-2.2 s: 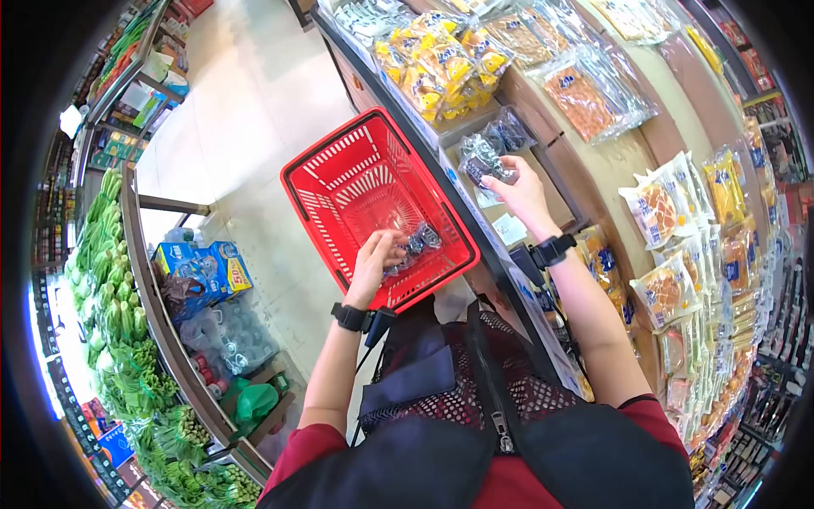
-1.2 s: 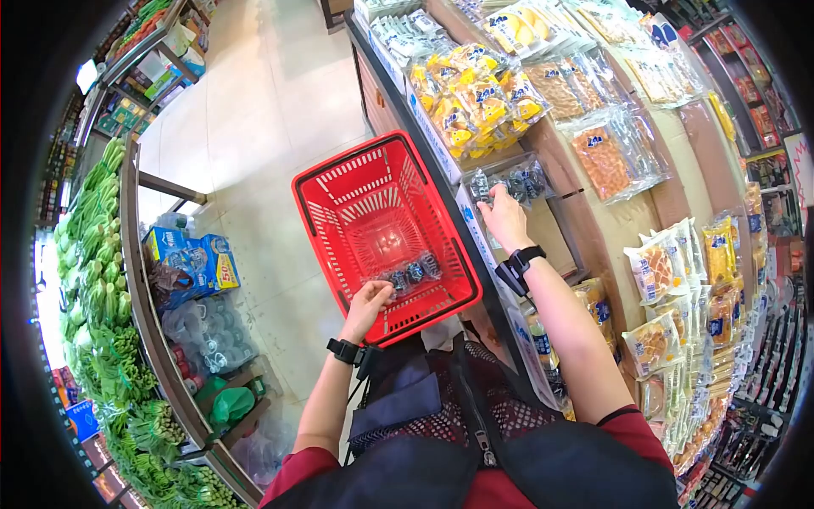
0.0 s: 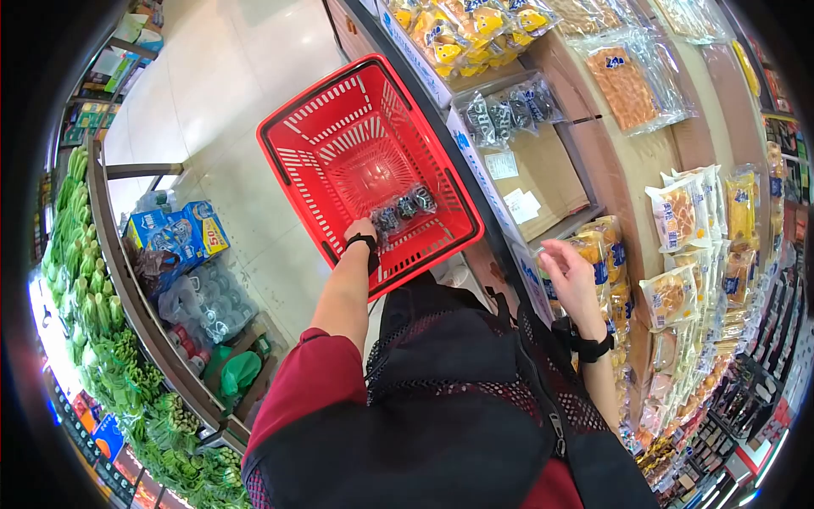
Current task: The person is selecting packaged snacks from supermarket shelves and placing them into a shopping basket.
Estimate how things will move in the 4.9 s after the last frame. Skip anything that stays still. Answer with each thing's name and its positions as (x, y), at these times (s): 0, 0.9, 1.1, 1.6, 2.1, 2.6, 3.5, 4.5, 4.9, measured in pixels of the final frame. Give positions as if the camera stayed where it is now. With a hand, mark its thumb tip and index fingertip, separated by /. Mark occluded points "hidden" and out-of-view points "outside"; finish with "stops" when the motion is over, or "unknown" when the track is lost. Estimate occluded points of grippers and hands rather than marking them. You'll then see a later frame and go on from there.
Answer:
dark snack in clear wrapper: (370, 229) (559, 208) (580, 154) (558, 137) (557, 146) stops
dark snack in clear wrapper: (387, 220) (387, 220) (387, 220) (387, 220) (387, 220) (390, 218) (492, 268) (538, 148) (535, 143)
left hand: (367, 229)/(363, 226) (477, 235)/(477, 224) (437, 227)/(438, 217) (371, 244)/(371, 236) (381, 212)/(365, 202) (385, 218)/(381, 219) (456, 268)/(468, 264) (362, 225)/(371, 219) (373, 204)/(377, 204)
right hand: (544, 258)/(545, 245) (552, 226)/(567, 192) (572, 171)/(588, 149) (554, 147)/(573, 139) (574, 245)/(584, 227) (577, 272)/(585, 258) (500, 299)/(504, 247) (530, 165)/(547, 147) (532, 158)/(553, 143)

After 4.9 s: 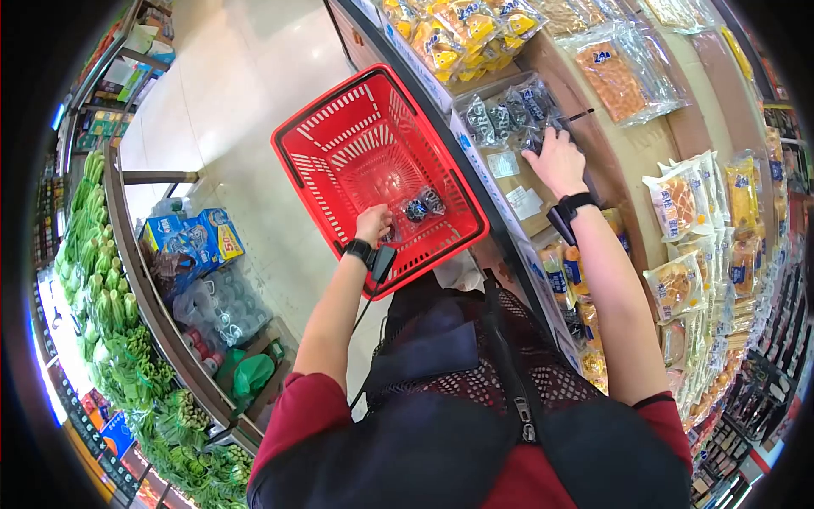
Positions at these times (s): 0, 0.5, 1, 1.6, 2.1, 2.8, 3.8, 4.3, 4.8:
dark snack in clear wrapper: (392, 230) (400, 208) (396, 209) (407, 205) (487, 261) (542, 172) (519, 163) stops
dark snack in clear wrapper: (415, 210) (415, 210) (415, 210) hidden hidden hidden (395, 227) (399, 222) (481, 249)
left hand: (382, 205)/(386, 205) (403, 201)/(389, 201) (403, 202)/(388, 203) (403, 217)/(402, 218) (448, 251)/(466, 241) (428, 210)/(430, 194) (390, 224)/(383, 213) (394, 218)/(388, 216) (460, 238)/(462, 244)
right hand: (529, 154)/(549, 139) (574, 243)/(581, 237) (577, 255)/(583, 249) (556, 255)/(562, 244) (502, 288)/(509, 229) (539, 188)/(554, 165) (543, 251)/(552, 238) (537, 252)/(543, 236) (501, 280)/(518, 217)

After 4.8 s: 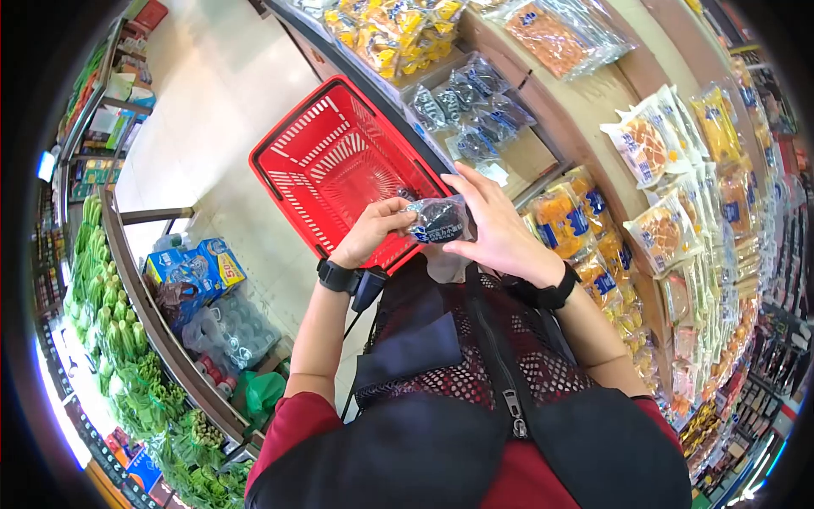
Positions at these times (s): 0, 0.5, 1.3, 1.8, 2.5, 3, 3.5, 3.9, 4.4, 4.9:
dark snack in clear wrapper: (435, 220) (486, 187) (458, 144) (461, 152) stops
dark snack in clear wrapper: (407, 196) (407, 196) (407, 196) (407, 196) (402, 196) (510, 175) (593, 198) (554, 154) (534, 170) (542, 136)
left hand: (411, 212)/(415, 218) (416, 196)/(423, 189) (369, 203)/(372, 200) (398, 189)/(387, 182) (373, 191)/(379, 191) (485, 165)/(487, 164) (563, 207)/(565, 202) (489, 214)/(493, 193) (488, 207)/(489, 155) (458, 207)/(448, 168)
right hand: (451, 243)/(452, 176) (485, 206)/(501, 171) (460, 159)/(466, 140) (485, 192)/(490, 176) (508, 224)/(511, 208) (577, 266)/(580, 254) (608, 233)/(594, 210) (557, 164)/(576, 144) (549, 164)/(540, 155) (548, 150)/(554, 134)

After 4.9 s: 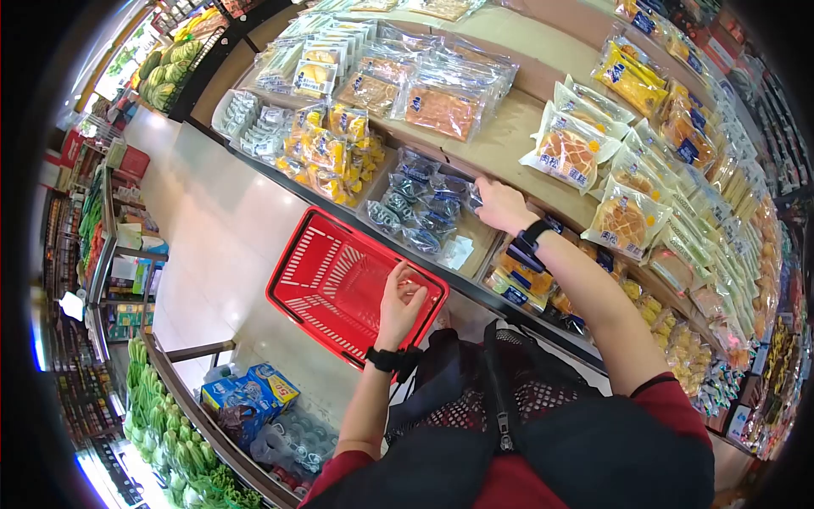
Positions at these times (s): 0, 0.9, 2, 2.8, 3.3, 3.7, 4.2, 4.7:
pork floss cake in white packet: (627, 220) (627, 220) (623, 224) (428, 298) (393, 301) (405, 303) stops
pork floss cake in white packet: (640, 179) (640, 179) (640, 179) (640, 179) (640, 179) (640, 179) (630, 192) (609, 222)
left hand: (423, 291)/(404, 263) (443, 292)/(441, 277) (474, 342)/(471, 331) (408, 307)/(412, 295) (386, 306)/(378, 302) (403, 303)/(389, 299) (376, 301)/(370, 298) (444, 264)/(445, 255)
right hand: (482, 207)/(482, 190) (599, 290)/(601, 281) (647, 221)/(653, 215) (489, 270)/(486, 255) (504, 274)/(501, 271) (593, 261)/(593, 257) (649, 189)/(657, 180) (652, 221)/(650, 222)

